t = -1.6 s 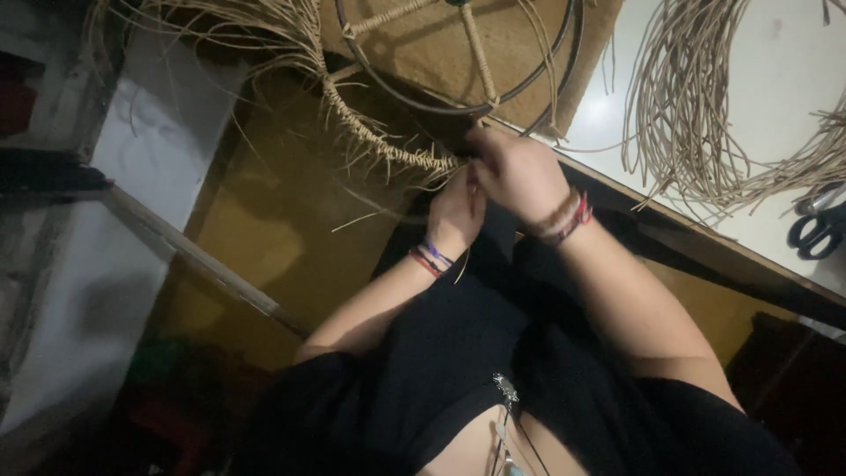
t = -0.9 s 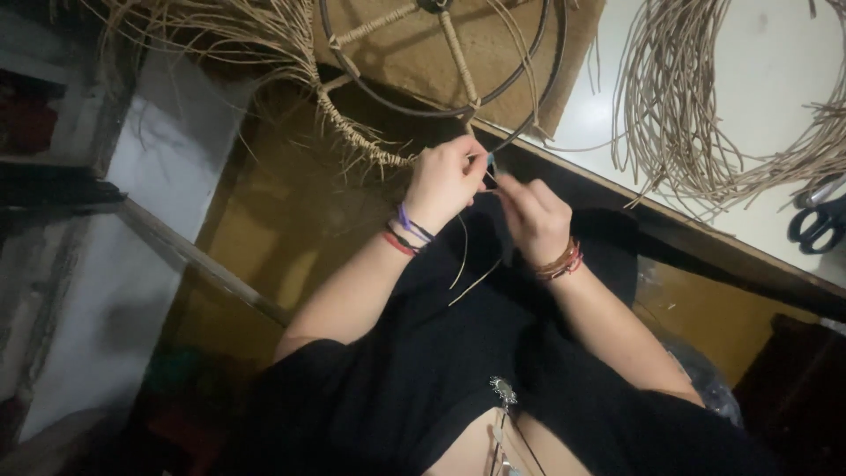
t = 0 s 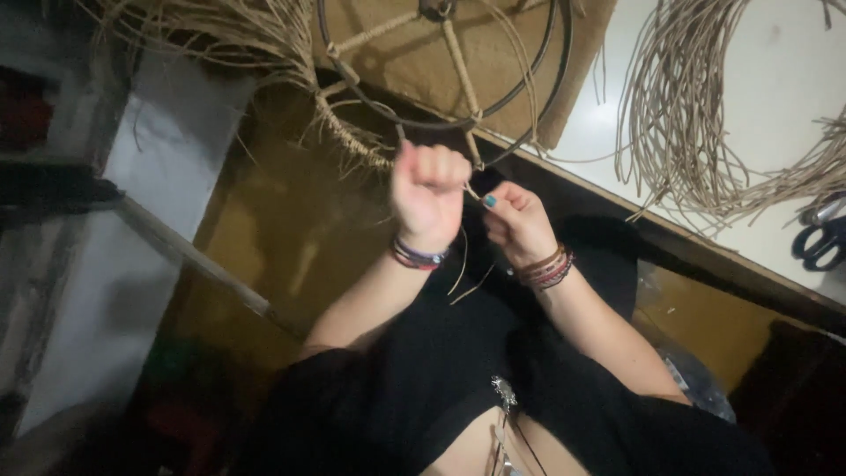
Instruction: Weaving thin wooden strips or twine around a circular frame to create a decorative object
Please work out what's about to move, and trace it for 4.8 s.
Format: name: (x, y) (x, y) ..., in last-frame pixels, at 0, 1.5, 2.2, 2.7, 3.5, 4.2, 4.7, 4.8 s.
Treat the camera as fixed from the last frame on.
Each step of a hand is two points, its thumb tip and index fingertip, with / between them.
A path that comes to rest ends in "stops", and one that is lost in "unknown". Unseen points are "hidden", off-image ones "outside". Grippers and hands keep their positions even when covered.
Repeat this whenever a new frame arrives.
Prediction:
tan twine strand: (471, 193) (436, 187) (451, 207) stops
tan twine strand: hidden hidden hidden (629, 273) (561, 290) (582, 277) (567, 288) (570, 288)
left hand: (401, 140)/(418, 183) (425, 227)/(416, 228) (583, 241)/(592, 241) (563, 142)/(601, 148) (392, 169)/(407, 191) (584, 267)/(595, 257) (578, 230)/(596, 227) (586, 245)/(603, 240)
right hand: (488, 197)/(489, 205) (584, 232)/(574, 217) (722, 47)/(721, 24) (694, 297)/(641, 299) (680, 276)/(654, 280) (591, 272)/(572, 287) (576, 289)/(548, 298) (580, 294)/(548, 295)

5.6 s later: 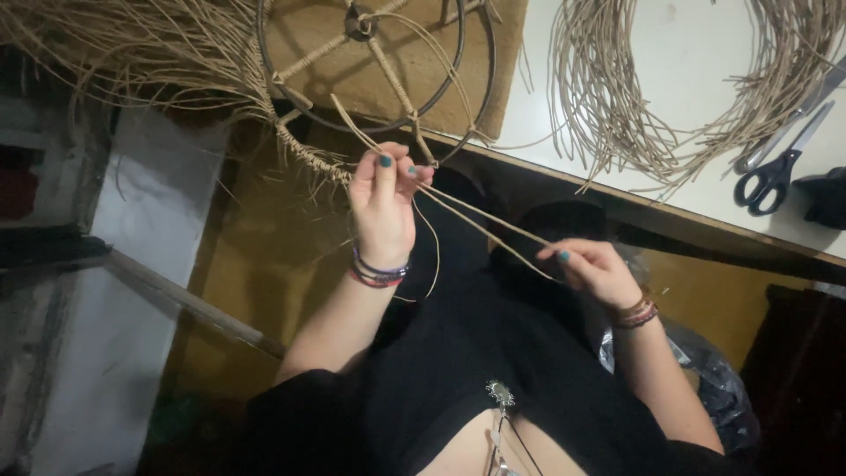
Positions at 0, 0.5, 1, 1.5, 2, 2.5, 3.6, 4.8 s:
tan twine strand: (496, 230) (473, 231) (457, 219) (416, 171) (411, 171) (443, 212) (434, 203) (454, 198)
left hand: (383, 155)/(401, 150) (350, 157)/(366, 148) (440, 220)/(433, 166) (445, 210)/(429, 178) (447, 211)/(432, 194) (443, 236)/(441, 242) (429, 224)/(428, 182) (457, 226)/(453, 242)
right hand: (566, 252)/(547, 258) (523, 267)/(527, 273) (502, 219)/(485, 213) (428, 160)/(418, 153) (418, 159)/(420, 158) (448, 206)/(433, 206) (449, 191)/(438, 198) (452, 188)/(448, 192)

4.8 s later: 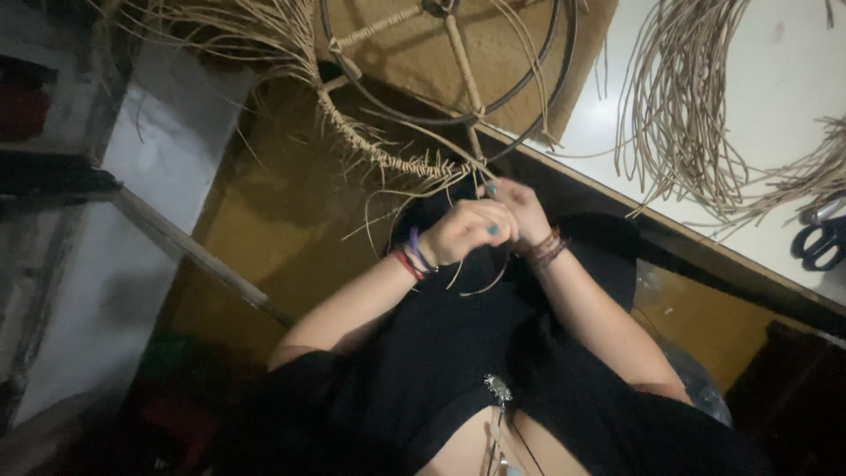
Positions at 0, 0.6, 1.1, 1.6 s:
tan twine strand: (494, 198) (472, 194) (454, 208) (466, 230)
left hand: (503, 233)/(493, 248) (474, 160)/(477, 150) (469, 177)/(469, 160) (450, 166)/(452, 140)
right hand: (489, 184)/(483, 187) (496, 160)/(490, 139) (492, 159)/(491, 150) (493, 214)/(504, 154)

